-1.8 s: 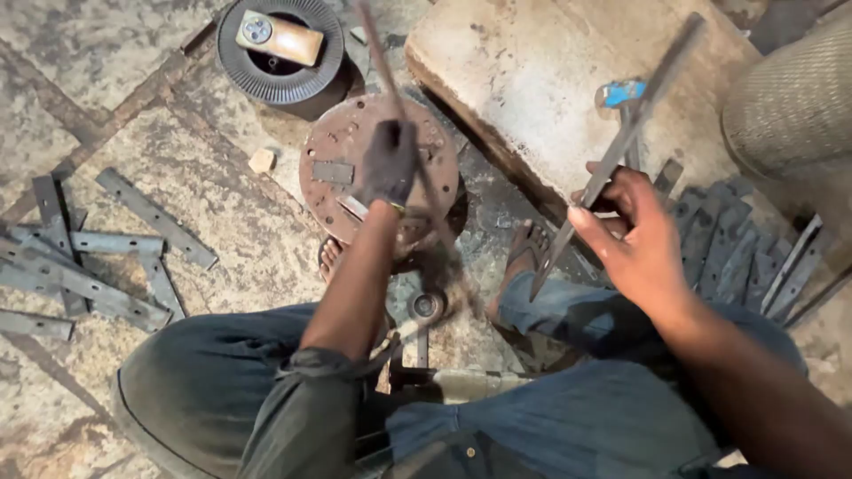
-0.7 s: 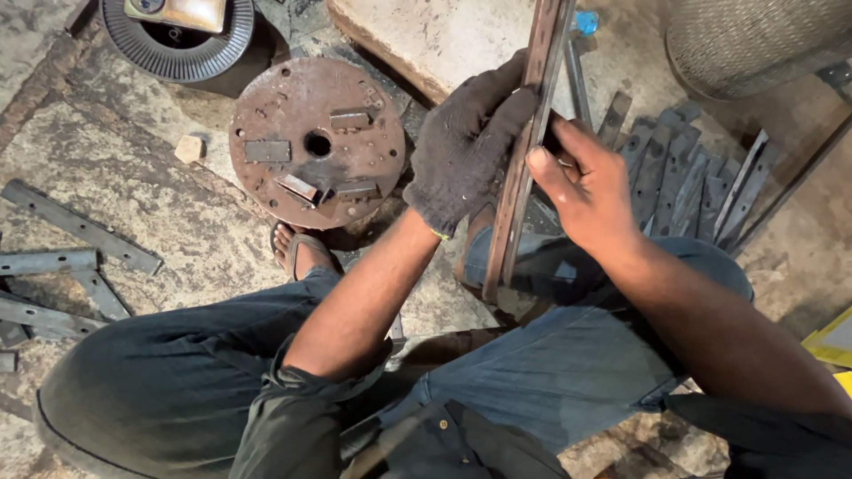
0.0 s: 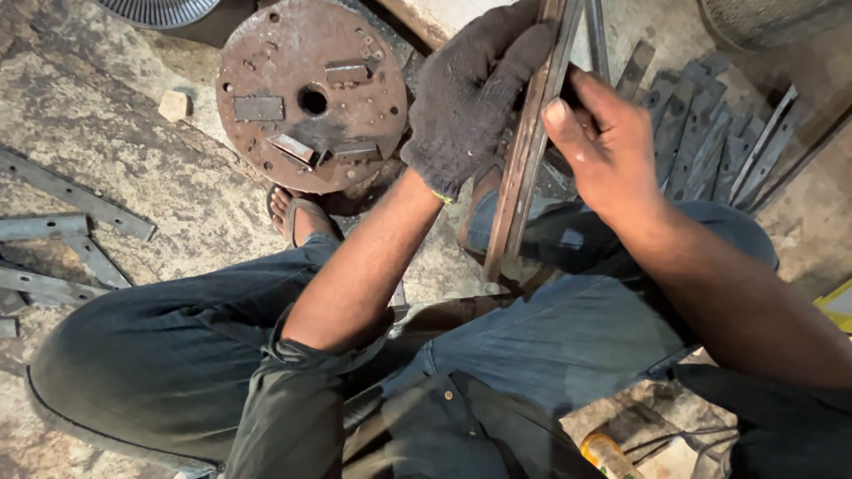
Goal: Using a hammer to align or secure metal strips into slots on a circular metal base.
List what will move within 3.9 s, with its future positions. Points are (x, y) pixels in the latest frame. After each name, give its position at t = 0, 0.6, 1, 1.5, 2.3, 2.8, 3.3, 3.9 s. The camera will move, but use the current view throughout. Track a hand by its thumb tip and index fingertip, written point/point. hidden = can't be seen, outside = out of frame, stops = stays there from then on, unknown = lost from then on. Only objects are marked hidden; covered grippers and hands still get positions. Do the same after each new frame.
gray perforated metal strip: (554, 80) (553, 86) (553, 88) (554, 83) (580, 79) (586, 88) (582, 93) (577, 96)
rusty brown metal bar: (535, 87) (534, 94) (534, 94) (534, 96) (553, 92) (567, 97) (558, 106) (556, 108)
left hand: (537, 39)/(537, 3) (537, 41)/outside (537, 46)/outside (537, 47)/(536, 11) (552, 61)/(558, 9) (568, 77)/(571, 25) (568, 73)/(566, 26) (564, 74)/(564, 37)
right hand: (550, 108)/(545, 84) (548, 113)/(541, 83) (548, 116)/(542, 81) (550, 114)/(542, 89) (574, 84)/(554, 63) (589, 92)/(559, 91) (593, 88)/(576, 117) (584, 91)/(568, 120)

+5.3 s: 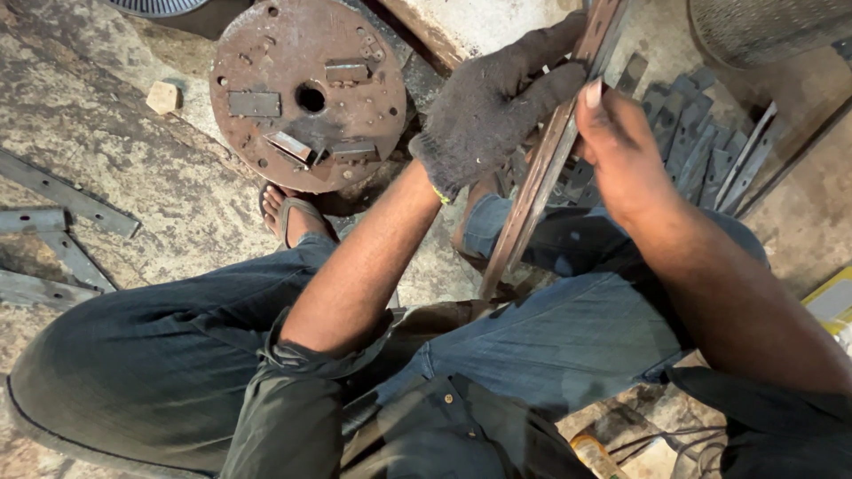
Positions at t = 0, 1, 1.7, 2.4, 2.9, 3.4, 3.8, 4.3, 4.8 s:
gray perforated metal strip: (583, 96) (580, 98) (580, 97) (580, 98) (575, 100) (529, 77) (479, 57) (475, 83) (484, 76)
rusty brown metal bar: (563, 109) (561, 111) (561, 110) (558, 114) (553, 116) (477, 91) (412, 197) (422, 168) (422, 168)
blue-headed hammer: (587, 54) (587, 54) (587, 54) (587, 54) (587, 54) (587, 54) (587, 54) (587, 54) (572, 72)
left hand: (579, 84)/(574, 22) (571, 81)/(566, 25) (573, 75)/(568, 22) (571, 73)/(569, 28) (574, 72)/(562, 20) (498, 79)/(488, 55) (418, 200)/(408, 196) (446, 117)/(447, 124) (463, 100)/(459, 121)
right hand: (591, 103)/(575, 125) (587, 98)/(575, 129) (586, 98)/(569, 127) (590, 96)/(557, 115) (580, 103)/(556, 122) (511, 97)/(513, 106) (481, 75)/(494, 35) (497, 86)/(480, 71) (562, 92)/(579, 94)

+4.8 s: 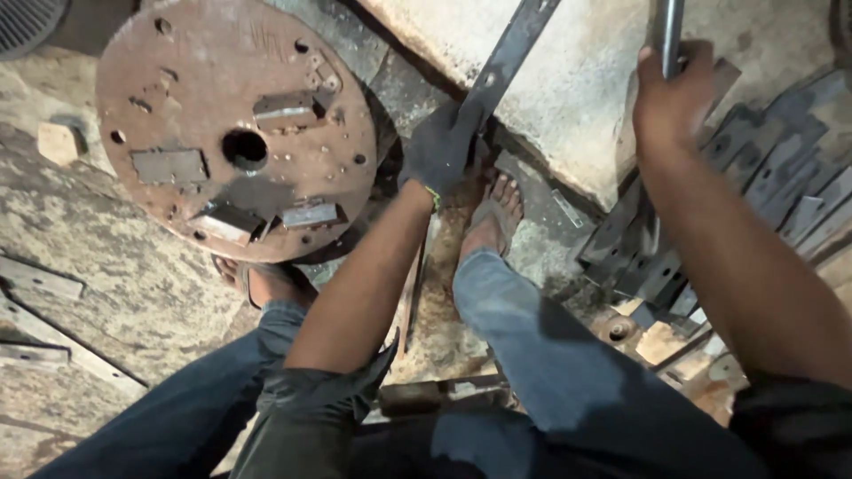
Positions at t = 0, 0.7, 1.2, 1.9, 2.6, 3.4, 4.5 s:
gray perforated metal strip: (513, 47) (512, 46) (509, 38) (516, 34) (495, 9) (492, 44) (501, 48)
blue-headed hammer: (672, 33) (590, 84) (631, 51) (624, 32) (589, 44) (586, 39) (624, 33)
left hand: (478, 102)/(473, 119) (483, 86)/(468, 92) (468, 102)/(465, 137) (469, 109)/(457, 134) (473, 64)/(465, 105) (452, 131)/(443, 156) (456, 134)/(441, 150)
right hand: (645, 49)/(675, 49) (574, 116)/(600, 132) (609, 81)/(609, 118) (615, 47)/(626, 66) (564, 81)/(596, 98) (572, 75)/(597, 104) (611, 59)/(621, 73)

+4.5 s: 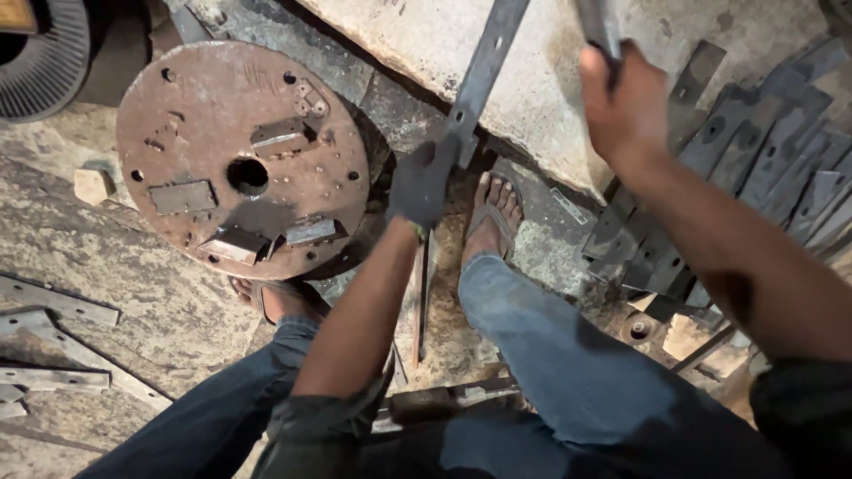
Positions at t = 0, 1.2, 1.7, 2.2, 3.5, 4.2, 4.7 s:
gray perforated metal strip: (489, 56) (482, 39) (480, 66) (477, 81) (490, 147) (372, 409) (333, 447)
rusty brown metal bar: (425, 259) (425, 259) (425, 259) (425, 259) (438, 307) outside outside
blue-headed hammer: (599, 27) (570, 26) (624, 12) (636, 10) (632, 78) stops
left hand: (452, 139)/(444, 156) (459, 112)/(454, 135) (452, 173)/(450, 200) (448, 195)/(450, 214) (443, 237)/(428, 228) outside/(99, 474) outside/(75, 441)
right hand: (592, 53)/(609, 64) (562, 63)/(589, 87) (615, 38)/(621, 65) (619, 29)/(643, 44) (483, 240)/(489, 154) outside/(427, 421) outside/(378, 437)

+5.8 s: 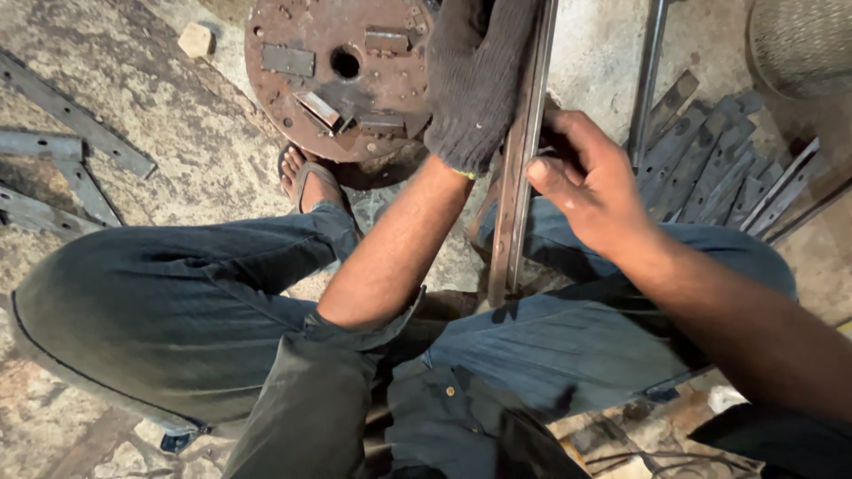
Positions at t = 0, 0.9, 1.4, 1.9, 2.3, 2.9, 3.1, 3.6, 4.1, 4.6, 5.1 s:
gray perforated metal strip: (541, 73) (545, 97) (542, 91) (540, 91) (537, 86) (556, 89) (545, 103) (535, 86) (538, 68) (538, 74) (531, 83)
rusty brown metal bar: (522, 100) (527, 120) (525, 113) (522, 113) (523, 105) (459, 196) (448, 205) (461, 183) stops
blue-headed hammer: (652, 47) (652, 47) (652, 47) (652, 47) (652, 47) (652, 47) (652, 47) (642, 69) (646, 60) (599, 51) (595, 55)
left hand: outside/(519, 0) (510, 59)/(511, 75) (520, 16)/(520, 39) (519, 14)/(518, 41) (520, 13)/(515, 25) (467, 172)/(451, 163) (449, 164)/(436, 169) (518, 128)/(504, 146) (526, 106)/(519, 131) (531, 102)/(518, 125) (515, 114)/(494, 145)
right hand: (532, 169)/(530, 127) (539, 161)/(533, 122) (532, 171)/(530, 132) (532, 174)/(532, 132) (521, 174)/(530, 140) (542, 110)/(571, 97) (531, 125)/(558, 118) (623, 102)/(651, 85) (628, 103)/(637, 115) (588, 104)/(608, 111) (574, 113)/(587, 137)

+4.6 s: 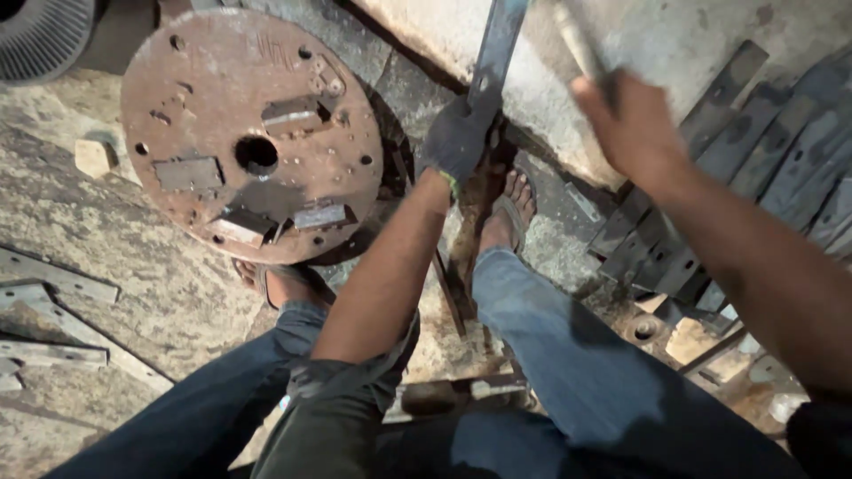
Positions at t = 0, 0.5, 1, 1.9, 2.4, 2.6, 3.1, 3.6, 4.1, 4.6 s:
gray perforated metal strip: (503, 29) (495, 49) (491, 44) (491, 35) (499, 20) (498, 22) (499, 40) (477, 115) (497, 117) (524, 149)
blue-headed hammer: (583, 53) (583, 33) outside (578, 28) (587, 45) (643, 28) (637, 18) (674, 1) (655, 39) (655, 39)
left hand: (499, 89)/(492, 114) (479, 120)/(466, 154) (461, 147)/(448, 177) (471, 117)/(459, 149) (484, 86)/(470, 122) (480, 101)/(459, 131) (469, 158)/(457, 190) (464, 209)/(454, 228) (518, 249)/(490, 238) (433, 235)/(409, 238)
right hand: (593, 80)/(633, 72) (573, 89)/(603, 113) (578, 58)/(604, 84) (568, 85)/(601, 109) (572, 104)/(600, 121) (602, 81)/(627, 97) (610, 62)/(621, 72) (642, 41)/(674, 41) (479, 144)/(517, 109) (500, 247)/(530, 159)

